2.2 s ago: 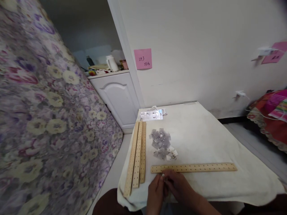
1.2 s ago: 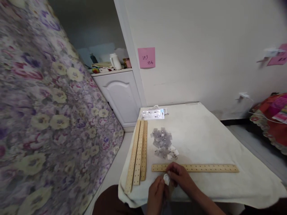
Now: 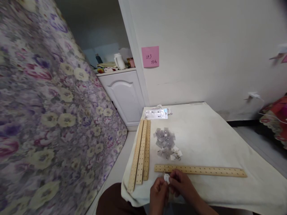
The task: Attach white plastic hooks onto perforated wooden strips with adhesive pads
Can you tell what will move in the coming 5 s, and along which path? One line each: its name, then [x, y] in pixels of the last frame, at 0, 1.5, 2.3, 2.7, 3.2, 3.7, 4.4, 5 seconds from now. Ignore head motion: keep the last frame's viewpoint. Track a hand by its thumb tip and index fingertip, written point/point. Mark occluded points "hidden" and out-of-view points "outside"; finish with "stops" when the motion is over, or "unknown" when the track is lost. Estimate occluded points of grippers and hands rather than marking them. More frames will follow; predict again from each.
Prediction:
white plastic hook: [167, 178] [166, 178] [161, 177] [161, 177] [162, 175] [158, 165] stops
left hand: [166, 180]/[166, 188] [169, 181]/[164, 177] [164, 180]/[160, 177] [164, 179]/[160, 175] [166, 178]/[162, 173] [158, 183]/[157, 172] [157, 179]/[156, 168] [157, 178]/[158, 167]
right hand: [168, 179]/[172, 181] [171, 184]/[166, 177] [196, 173]/[192, 167] [194, 170]/[191, 163] [165, 172]/[165, 170] [161, 162]/[158, 162] [160, 162]/[157, 162] [160, 165]/[157, 162]

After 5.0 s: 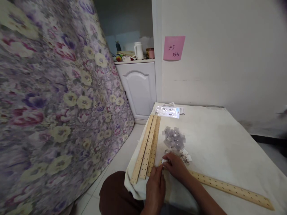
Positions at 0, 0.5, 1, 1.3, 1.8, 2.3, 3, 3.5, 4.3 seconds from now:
white plastic hook: hidden hidden hidden hidden hidden hidden [185, 157] [193, 158] [175, 165]
left hand: [162, 176]/[164, 165] [163, 175]/[165, 165] [162, 175]/[164, 165] [162, 176]/[162, 165] [162, 175]/[162, 165] [163, 178]/[163, 174] [163, 179]/[165, 175] [166, 180]/[166, 176] [173, 185]/[176, 177]
right hand: [166, 163]/[164, 160] [166, 163]/[163, 160] [167, 163]/[163, 159] [168, 162]/[164, 159] [172, 165]/[168, 162] [197, 161]/[195, 161] [188, 156]/[187, 158] [195, 158]/[194, 156] [178, 163]/[178, 165]

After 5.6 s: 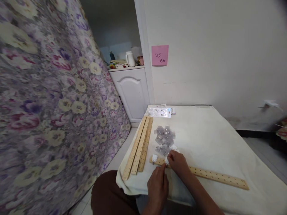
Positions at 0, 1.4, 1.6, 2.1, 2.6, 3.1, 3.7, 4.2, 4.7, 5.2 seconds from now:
white plastic hook: hidden hidden hidden hidden [174, 154] [177, 154] [187, 154] [192, 156] [189, 161] [193, 163]
white plastic hook: hidden hidden hidden hidden hidden hidden [188, 151] [192, 152] [190, 155] [192, 158]
left hand: [164, 176]/[165, 164] [164, 175]/[167, 164] [163, 175]/[167, 164] [162, 176]/[164, 164] [163, 175]/[165, 165] [163, 175]/[165, 165] [180, 184]/[183, 182] [185, 174]/[186, 169] [191, 164]/[192, 163] [190, 166]/[195, 166]
right hand: [170, 157]/[169, 160] [169, 162]/[168, 160] [169, 161]/[168, 160] [172, 159]/[169, 156] [179, 157]/[177, 155] [180, 156]/[179, 156] [192, 155]/[191, 157] [196, 157]/[194, 157] [194, 160]/[192, 159] [198, 161]/[197, 162]

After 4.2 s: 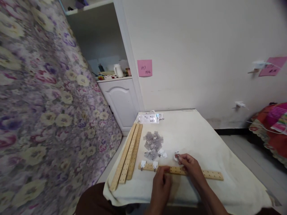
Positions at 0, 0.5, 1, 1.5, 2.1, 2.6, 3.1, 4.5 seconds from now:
white plastic hook: [176, 158] [173, 163] [176, 164] [176, 156] [175, 164] [174, 173] [168, 166] [168, 167]
white plastic hook: [177, 155] [174, 158] [177, 160] [183, 155] stops
left hand: [169, 176]/[171, 170] [175, 165]/[176, 164] [175, 167]/[179, 167] [175, 162]/[178, 158] [174, 161]/[175, 168] [174, 174]/[173, 182] [168, 177]/[170, 181] [165, 185]/[167, 171]
right hand: [179, 158]/[178, 159] [177, 161]/[176, 161] [180, 161]/[180, 163] [185, 157]/[185, 159] [175, 167]/[177, 170] [176, 169]/[176, 167] [170, 163]/[169, 164] [170, 163]/[169, 164]

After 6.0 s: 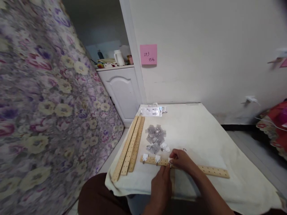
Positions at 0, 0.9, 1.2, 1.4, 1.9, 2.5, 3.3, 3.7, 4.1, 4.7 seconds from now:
white plastic hook: [185, 150] [185, 151] [184, 151] [184, 151] [186, 157] [185, 180] [189, 182] [191, 169] [186, 163] [185, 163]
left hand: [167, 179]/[170, 164] [166, 177]/[170, 170] [167, 176]/[171, 174] [167, 175]/[171, 174] [176, 177]/[178, 175] [182, 177]/[180, 181] [188, 183]/[183, 184] [184, 189]/[187, 187] [183, 183]/[186, 173] [183, 183]/[185, 172]
right hand: [173, 162]/[171, 159] [189, 152]/[187, 152] [187, 152]/[187, 154] [185, 154]/[187, 156] [192, 159]/[188, 158] [190, 181]/[186, 182] [191, 180]/[190, 178] [194, 165]/[191, 166] [188, 159]/[184, 161] [187, 159]/[185, 161]

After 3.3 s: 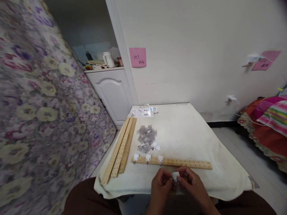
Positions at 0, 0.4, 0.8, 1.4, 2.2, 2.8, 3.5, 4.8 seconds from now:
white plastic hook: [175, 177] [178, 165] [174, 161] stops
left hand: [175, 178]/[171, 179] [173, 184]/[175, 183] [172, 179]/[175, 170] [171, 179]/[174, 169] [170, 178]/[173, 163] [170, 177]/[172, 162] [170, 176]/[173, 163] [170, 179]/[172, 163]
right hand: [178, 175]/[177, 174] [181, 161]/[178, 163] [176, 156]/[173, 158] [176, 156]/[174, 159] [175, 155]/[174, 158] [176, 155]/[175, 159] [175, 156]/[174, 158] [178, 159]/[172, 154]

